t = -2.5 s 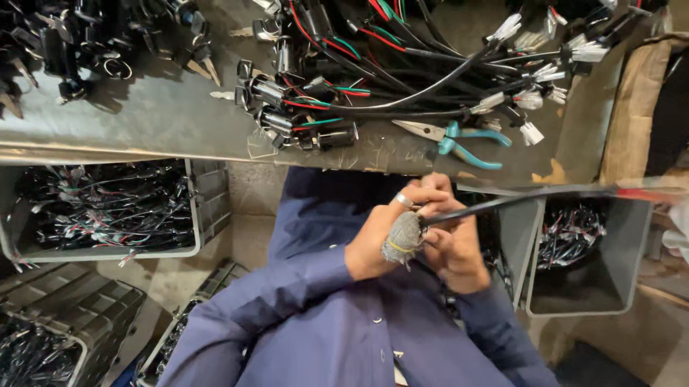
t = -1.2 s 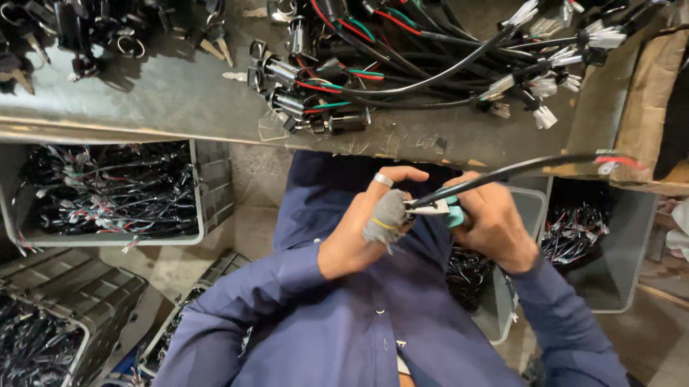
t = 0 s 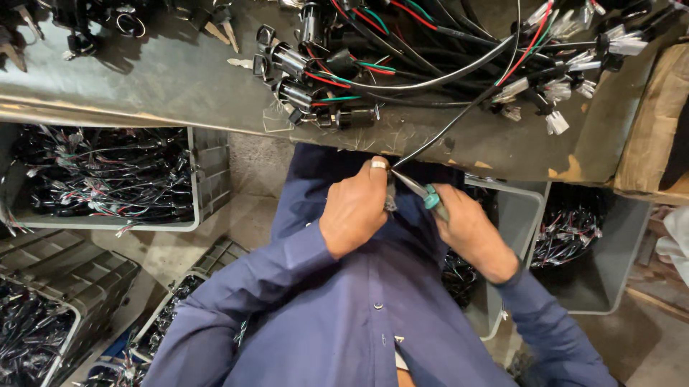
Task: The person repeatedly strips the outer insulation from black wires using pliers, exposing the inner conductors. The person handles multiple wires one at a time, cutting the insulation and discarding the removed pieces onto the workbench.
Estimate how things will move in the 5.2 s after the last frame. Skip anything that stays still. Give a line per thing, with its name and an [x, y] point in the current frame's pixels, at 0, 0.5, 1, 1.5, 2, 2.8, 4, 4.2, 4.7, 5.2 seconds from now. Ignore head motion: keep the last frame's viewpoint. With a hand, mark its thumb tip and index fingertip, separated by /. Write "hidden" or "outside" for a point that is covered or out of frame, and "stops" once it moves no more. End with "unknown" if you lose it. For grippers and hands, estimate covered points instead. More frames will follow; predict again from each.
teal-handled needle-nose pliers: [430, 198] [419, 205] [428, 197] [474, 143] [500, 134] stops
key switch with black cable: [458, 118] [462, 125] [479, 127] hidden hidden hidden hidden hidden hidden hidden
key switch with black cable: [425, 85] [425, 85] [425, 85] [425, 85] [477, 150] [495, 164] [467, 161] [470, 137] [489, 176] [475, 124]
left hand: [381, 194]/[381, 166] [374, 197]/[379, 163] [399, 217]/[410, 173] [258, 94]/[298, 19] [412, 209]/[419, 175] [413, 214]/[425, 197] [427, 210]/[417, 175] [407, 184]/[400, 159] [433, 221]/[435, 184] [415, 179]/[416, 165]
right hand: [433, 209]/[432, 190] [416, 222]/[418, 198] [421, 209]/[421, 186] [480, 154]/[499, 124] [646, 73]/[569, 110] [622, 128]/[572, 142] [437, 197]/[454, 169] [416, 209]/[420, 177] [423, 219]/[425, 197] [471, 160]/[513, 125]

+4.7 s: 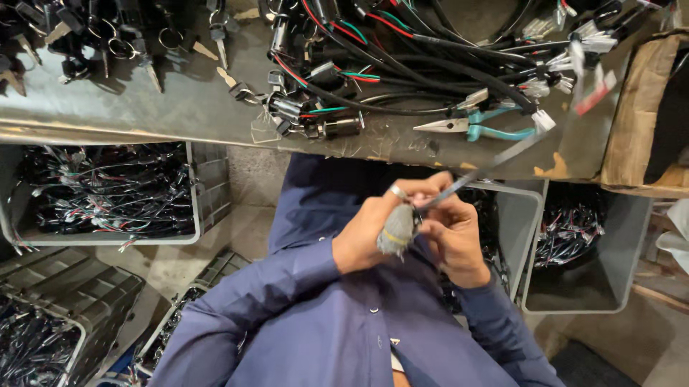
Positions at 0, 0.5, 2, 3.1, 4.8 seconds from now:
teal-handled needle-nose pliers: [475, 127] [476, 129] [436, 203] [418, 211] [455, 140]
key switch with black cable: [479, 174] [462, 123] [458, 130] [447, 128] hidden
left hand: [424, 220]/[424, 184] [405, 179]/[405, 165] [397, 209]/[404, 174] [376, 195]/[375, 177] [239, 91]/[278, 48]
right hand: [416, 219]/[417, 197] [459, 159]/[498, 123] [445, 222]/[435, 180] [425, 218]/[424, 201] [456, 172]/[476, 139]

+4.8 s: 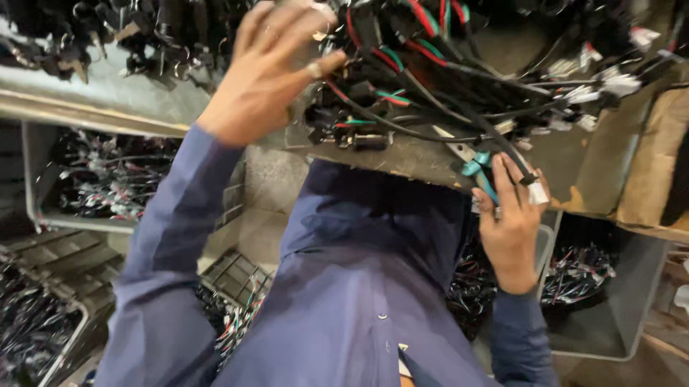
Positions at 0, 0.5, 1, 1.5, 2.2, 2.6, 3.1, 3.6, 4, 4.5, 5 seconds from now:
teal-handled needle-nose pliers: [476, 163] [514, 133] [514, 133] [514, 133] [514, 133] [514, 133] [514, 133] [514, 133] [514, 133] [521, 149] [445, 228]
key switch with black cable: [409, 132] [477, 143] [512, 218] [513, 177] [502, 207] [493, 163] [498, 190] [505, 179] [519, 180] [490, 138] [499, 181]
left hand: [280, 98]/[323, 63] [407, 207]/[409, 184] [447, 254]/[466, 225] [430, 213]/[437, 196] [413, 228]/[430, 202] [418, 191]/[416, 163] [437, 226]/[439, 190] [445, 217]/[441, 183] [448, 215]/[448, 186] [420, 190]/[424, 181] [424, 216]/[434, 188]
right hand: [474, 194]/[496, 164] [513, 181]/[486, 174] [669, 193]/[603, 180] [526, 182]/[487, 179] [432, 211]/[460, 174] [420, 220]/[424, 190] [431, 223]/[430, 203] [440, 231]/[441, 204] [443, 219]/[439, 205] [496, 165]/[540, 155] [437, 241]/[441, 214]

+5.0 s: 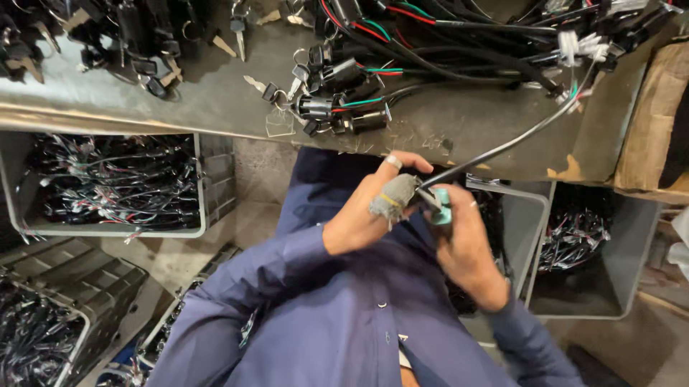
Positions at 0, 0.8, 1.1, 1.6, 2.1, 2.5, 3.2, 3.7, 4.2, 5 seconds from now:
teal-handled needle-nose pliers: [439, 205] [440, 201] [434, 200] [431, 206] [424, 213] [424, 208] [430, 209] [467, 153] [491, 113] [491, 113]
key switch with black cable: [493, 153] [450, 125] [446, 117] [448, 111] [456, 114] [465, 118] [438, 113] hidden hidden hidden
key switch with black cable: [428, 74] [428, 74] [428, 74] [428, 74] [428, 74] [428, 74] [428, 74] [430, 81] [447, 96] [531, 213]
left hand: [417, 195]/[426, 164] [406, 207]/[407, 178] [406, 198]/[402, 189] [385, 203]/[388, 176] [378, 202]/[383, 170] [404, 212]/[413, 191] [366, 201]/[369, 152] [322, 96]/[351, 56] [371, 124]/[375, 95] [442, 229]/[453, 210]
right hand: [432, 219]/[435, 191] [447, 214]/[441, 188] [447, 215]/[433, 190] [433, 214]/[432, 202] [419, 228]/[422, 207] [414, 216]/[409, 192] [417, 217]/[427, 203] [478, 171]/[486, 139] [480, 156]/[435, 122] [688, 175]/[630, 190]

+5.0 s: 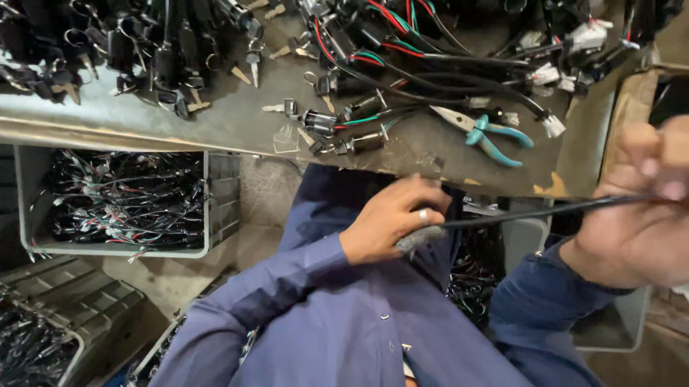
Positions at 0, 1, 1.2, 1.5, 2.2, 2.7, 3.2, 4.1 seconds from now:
teal-handled needle-nose pliers: [477, 131] [477, 131] [477, 131] [477, 131] [477, 131] [477, 131] [477, 131] [429, 217]
key switch with black cable: [517, 215] [513, 203] [524, 202] [514, 204] [525, 200] [449, 132] [503, 177] [484, 152]
left hand: [436, 233]/[446, 215] [405, 213]/[425, 216] [410, 216]/[421, 192] [407, 212]/[416, 184] [417, 223]/[427, 195] [408, 200]/[406, 169] [434, 230]/[439, 192] [411, 192]/[422, 180]
right hand: [645, 170]/[599, 187] [449, 223]/[449, 208] [441, 212]/[443, 199] [435, 207]/[439, 193] [425, 211]/[427, 210] [411, 222]/[412, 192] [429, 236]/[428, 218] [425, 245]/[430, 211]

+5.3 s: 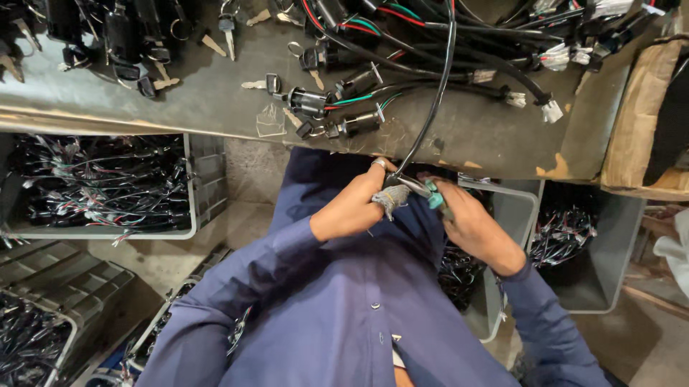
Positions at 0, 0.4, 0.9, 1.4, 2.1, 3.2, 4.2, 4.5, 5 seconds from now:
teal-handled needle-nose pliers: [433, 197] [428, 197] [424, 195] [420, 192] [414, 200] [411, 199] [495, 103] stops
key switch with black cable: [436, 105] [433, 102] [427, 100] [425, 97] [424, 90] [435, 96] hidden hidden hidden
key switch with black cable: [401, 86] [401, 86] [401, 86] [401, 86] [401, 86] [401, 86] [486, 163] [473, 194] [544, 204]
left hand: [404, 192]/[397, 179] [397, 194]/[390, 177] [394, 189]/[387, 172] [393, 189]/[384, 172] [367, 194]/[367, 163] [374, 203]/[376, 159] [418, 214]/[430, 199] [414, 219]/[432, 192] [461, 263]/[471, 240]
right hand: [446, 216]/[430, 179] [432, 218]/[424, 185] [435, 208]/[423, 179] [426, 210]/[415, 179] [412, 215]/[413, 193] [411, 216]/[408, 194] [583, 118]/[497, 97] [684, 155]/[606, 144] outside

